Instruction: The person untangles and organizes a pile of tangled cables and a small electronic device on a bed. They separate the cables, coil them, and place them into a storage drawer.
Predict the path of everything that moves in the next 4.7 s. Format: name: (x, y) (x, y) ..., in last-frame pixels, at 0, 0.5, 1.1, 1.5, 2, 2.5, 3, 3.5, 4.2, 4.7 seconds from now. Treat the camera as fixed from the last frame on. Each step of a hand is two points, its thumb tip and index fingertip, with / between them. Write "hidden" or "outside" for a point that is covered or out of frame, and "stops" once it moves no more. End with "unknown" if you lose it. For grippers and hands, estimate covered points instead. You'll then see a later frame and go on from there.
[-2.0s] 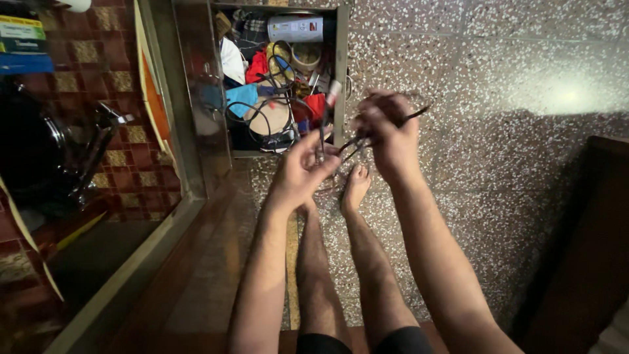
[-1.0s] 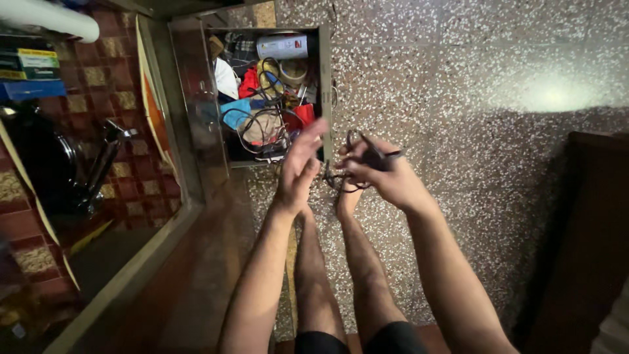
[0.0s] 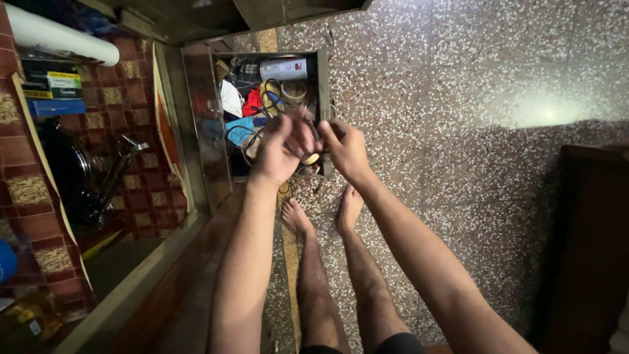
black audio cable with red and white plugs: (311, 143) (318, 153) (304, 161) (311, 173) (321, 178) (307, 149) (307, 154) (305, 168) (284, 147) (217, 93)
left hand: (283, 120)/(307, 117) (305, 128)/(318, 135) (295, 142)/(307, 143) (304, 160)/(305, 151) (313, 166)/(323, 154) (288, 156)/(291, 146) (264, 156)/(271, 136) (307, 148)/(308, 131) (289, 143)/(290, 141) (235, 94)/(227, 88)
right hand: (324, 125)/(323, 131) (325, 126)/(323, 137) (300, 172)/(298, 146) (317, 180)/(314, 152) (314, 175)/(320, 152) (329, 148)/(343, 147) (344, 149)/(340, 146) (317, 179)/(310, 174) (293, 140)/(294, 133) (311, 167)/(314, 156)

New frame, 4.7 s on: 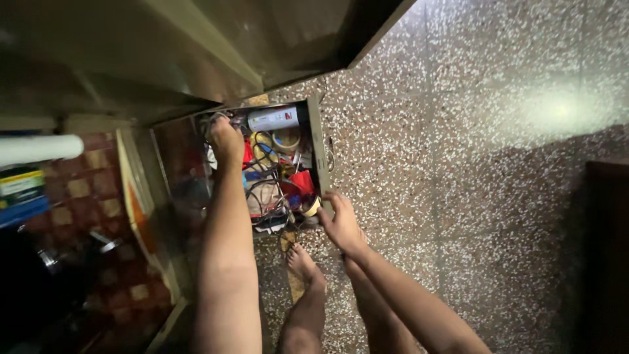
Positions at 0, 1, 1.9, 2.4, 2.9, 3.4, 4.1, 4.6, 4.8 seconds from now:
black audio cable with red and white plugs: (218, 126) (232, 134) (228, 132) (238, 128) (238, 128) (238, 128) (238, 128) hidden hidden
black VGA cable with blue connectors: (265, 182) (265, 182) (277, 189) (307, 172) (363, 231) (442, 312) outside outside outside
thin pinkish copper wire: (269, 206) (269, 206) (269, 206) (282, 218) (325, 341) outside (206, 326) outside outside
left hand: (237, 127)/(228, 121) (241, 163)/(231, 147) (240, 147)/(233, 141) (260, 203)/(265, 177) outside/(283, 298) outside (232, 305)/(218, 287) (260, 341)/(272, 292) outside/(282, 345)
right hand: (319, 210)/(323, 198) (263, 192)/(263, 164) (296, 204)/(295, 186) (310, 182)/(300, 183) (372, 218)/(364, 244) (419, 285)/(405, 288) outside outside outside

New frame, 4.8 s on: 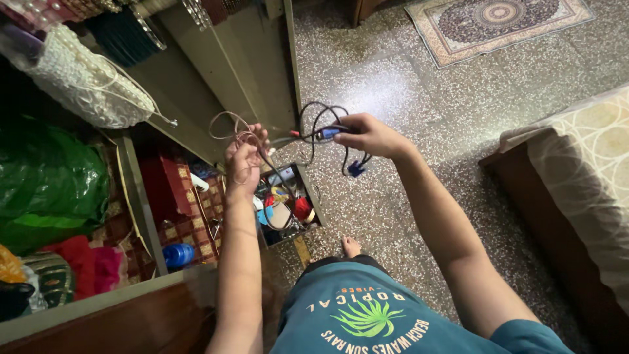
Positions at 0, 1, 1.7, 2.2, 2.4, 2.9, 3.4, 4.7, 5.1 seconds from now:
black VGA cable with blue connectors: (326, 136) (298, 119) (286, 132) (310, 134) (310, 125) (346, 125) (304, 139) (313, 134) (303, 147)
thin pinkish copper wire: (239, 136) (283, 171) (246, 179) (252, 181) (282, 173) (255, 177) (266, 172) (282, 169) (279, 169)
left hand: (254, 146)/(255, 127) (293, 133)/(305, 130) (255, 148)/(261, 148) (276, 149)/(278, 130) (322, 145)/(331, 149) (285, 161)/(287, 166) (288, 130)/(297, 147) (301, 145)/(312, 165) (301, 152)/(310, 148)
right hand: (335, 141)/(330, 138) (311, 135)/(308, 122) (340, 100)/(338, 93) (348, 125)/(342, 113) (340, 108)/(337, 94) (519, 23)/(509, 17) (316, 130)/(306, 117) (315, 157)/(312, 141) (303, 160)/(302, 154)

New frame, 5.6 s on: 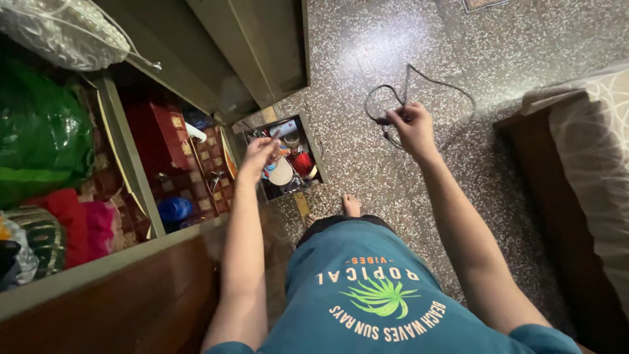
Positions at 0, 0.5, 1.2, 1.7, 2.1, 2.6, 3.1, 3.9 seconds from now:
black VGA cable with blue connectors: (413, 106) (414, 130) (379, 121) (367, 119) (363, 115) (350, 116) (358, 110) (347, 148)
thin pinkish copper wire: (267, 150) (248, 149) (245, 122) (274, 162) hidden hidden hidden hidden
left hand: (277, 143)/(276, 143) (255, 150)/(248, 139) (253, 107)/(254, 99) (273, 148)/(272, 139) (293, 134)/(293, 129) (354, 127)/(345, 131) (321, 108)/(331, 112) (329, 146)/(320, 155)
right hand: (388, 114)/(395, 119) (416, 132)/(420, 135) (379, 132)/(383, 134) (367, 130)/(372, 130) (361, 131)/(365, 130) (360, 109)/(365, 96) (398, 111)/(395, 105) (355, 133)/(354, 135)

